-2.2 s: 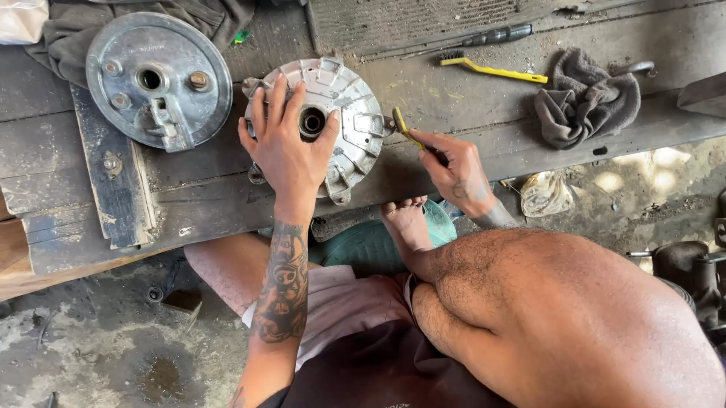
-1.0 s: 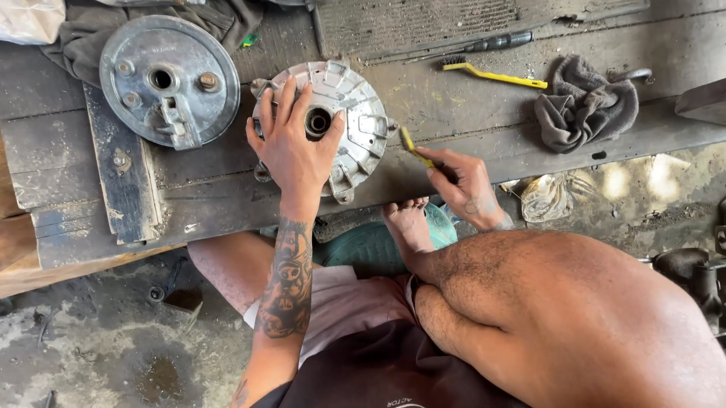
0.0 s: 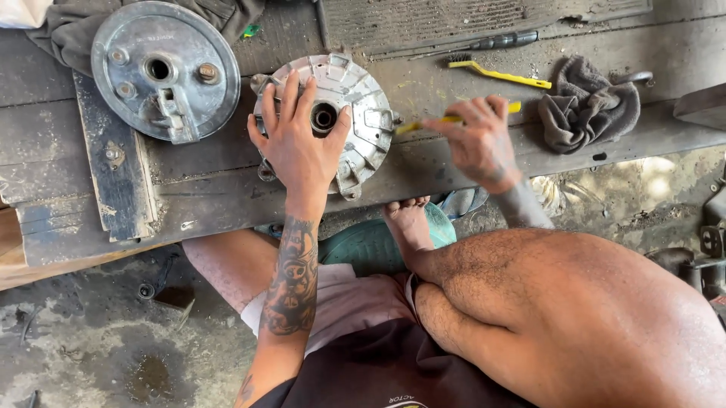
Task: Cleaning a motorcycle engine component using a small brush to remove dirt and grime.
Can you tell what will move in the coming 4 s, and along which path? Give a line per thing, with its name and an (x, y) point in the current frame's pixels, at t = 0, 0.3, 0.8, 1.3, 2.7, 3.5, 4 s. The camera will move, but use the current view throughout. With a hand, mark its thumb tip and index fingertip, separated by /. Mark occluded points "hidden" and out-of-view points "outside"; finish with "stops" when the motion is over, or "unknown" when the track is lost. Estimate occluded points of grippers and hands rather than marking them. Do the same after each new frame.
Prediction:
yellow-handled wire brush: (454, 118) (459, 102) (432, 137) (431, 139) (487, 171) (446, 161) (450, 145)
left hand: (348, 108)/(314, 83) (347, 108)/(315, 82) (346, 108)/(315, 82) (348, 108)/(315, 82) (351, 114)/(322, 86) (355, 139)/(300, 101) (345, 149)/(300, 84)
right hand: (441, 122)/(425, 119) (453, 103)/(435, 103) (428, 141)/(416, 119) (430, 141)/(416, 121) (485, 168)/(475, 142) (444, 172)/(439, 142) (449, 156)/(440, 129)

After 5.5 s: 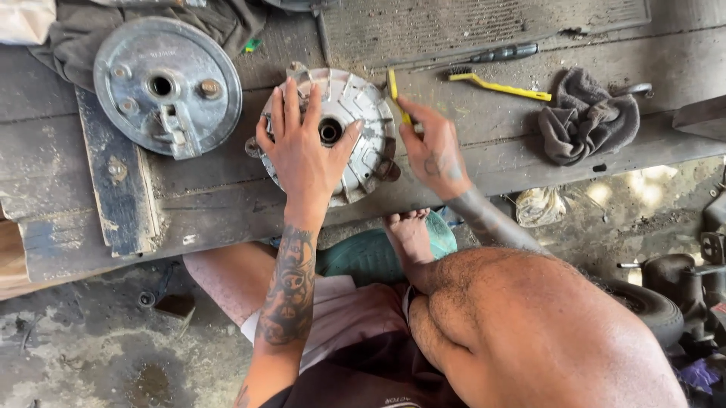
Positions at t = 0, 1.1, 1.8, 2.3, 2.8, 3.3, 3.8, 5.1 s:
yellow-handled wire brush: (406, 116) (420, 84) (454, 101) (472, 117) (489, 144) (465, 152) (527, 128) (482, 148)
left hand: (361, 123)/(316, 91) (362, 126)/(318, 86) (366, 142)/(345, 94) (367, 136)/(339, 90) stops
right hand: (405, 124)/(400, 98) (418, 88)/(409, 65) (455, 106)/(428, 99) (473, 121)/(459, 105) (472, 157)/(462, 145) (451, 158)/(435, 153) (526, 131)/(527, 110) (489, 155)/(480, 135)

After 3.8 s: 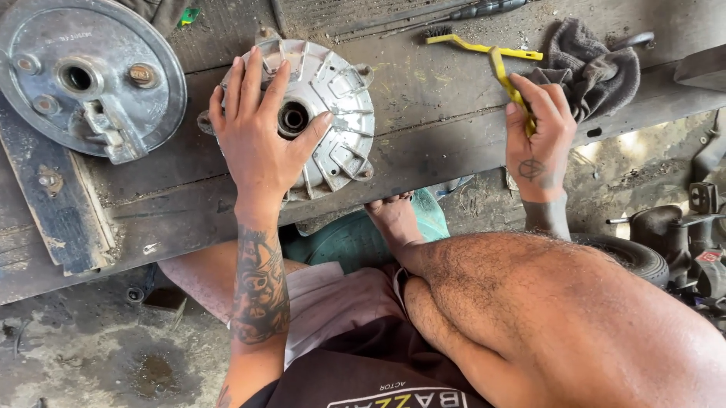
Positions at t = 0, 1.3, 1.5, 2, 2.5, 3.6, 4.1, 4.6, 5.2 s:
yellow-handled wire brush: (515, 95) (465, 123) (463, 148) (459, 167) (458, 168) (398, 53) (337, 129) (390, 47) (384, 91)
left hand: (333, 113)/(288, 63) (333, 115)/(290, 65) (332, 116)/(288, 64) (332, 114)/(288, 65) (333, 114)/(288, 64) (318, 194)/(246, 142) stops
right hand: (513, 99)/(515, 75) (473, 131)/(462, 108) (470, 150)/(458, 129) (469, 170)/(454, 152) (466, 172)/(450, 154) (371, 73)/(360, 83) (328, 154)/(314, 162) (366, 75)/(359, 68) (372, 118)/(364, 118)

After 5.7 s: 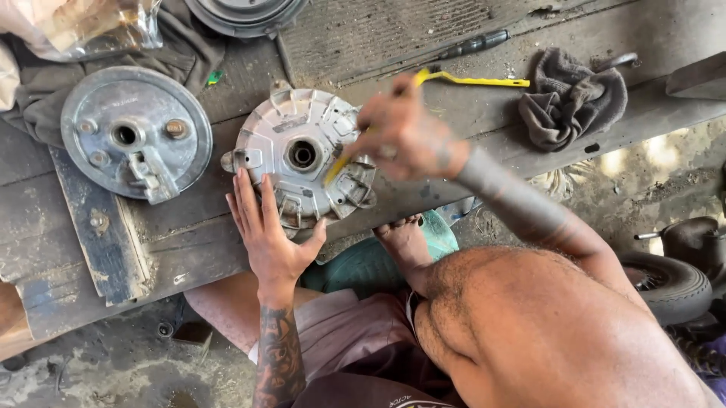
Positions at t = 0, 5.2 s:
yellow-handled wire brush: (374, 128) (425, 146)
left hand: (326, 218)/(265, 174) (301, 236)/(270, 164)
right hand: (366, 146)/(354, 161) outside

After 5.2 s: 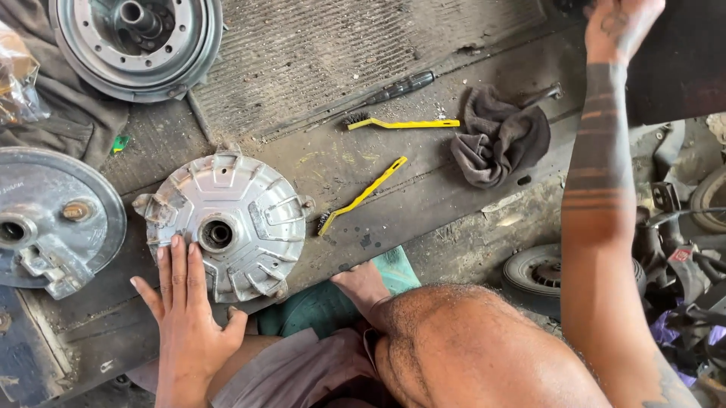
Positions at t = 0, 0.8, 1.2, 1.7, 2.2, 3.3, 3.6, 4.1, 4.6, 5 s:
left hand: (237, 311)/(191, 247) (233, 314)/(193, 249) (235, 314)/(193, 249) (237, 312)/(195, 249) (235, 314)/(192, 251) (238, 310)/(196, 248) (240, 311)/(195, 250) (233, 309)/(186, 252) (231, 289)/(159, 252) (269, 275)/(185, 234)
right hand: (618, 6)/outside (646, 62)/(643, 47) (658, 61)/(659, 43) (656, 62)/(645, 47) (654, 55)/(669, 51) (646, 68)/(639, 69) (651, 65)/(655, 68) (605, 105)/(625, 85) (588, 105)/(594, 93) (595, 111)/(597, 94)

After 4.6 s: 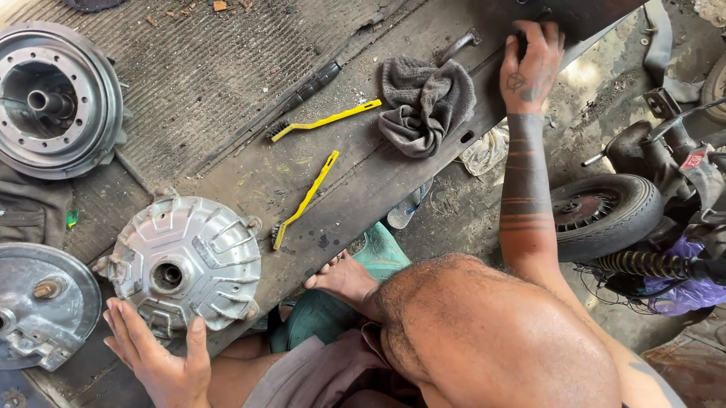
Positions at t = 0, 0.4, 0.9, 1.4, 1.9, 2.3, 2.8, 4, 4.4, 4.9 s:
yellow-handled wire brush: (326, 120) (326, 120) (316, 102) (239, 156) (244, 122) (231, 108) (207, 149) (208, 169) (231, 124) (215, 122)
left hand: (198, 320)/(120, 304) (230, 298)/(137, 282) (211, 319)/(119, 313) (209, 323)/(126, 319) (217, 318)/(140, 307) stops
right hand: (513, 40)/(514, 26) (477, 49)/(476, 31) (311, 115)/(307, 109) (208, 192)/(215, 195) (216, 151)/(215, 145) (201, 141)/(205, 135) (164, 177)/(183, 170) (160, 217)/(200, 190) (197, 147)/(222, 157) (184, 156)/(201, 158)

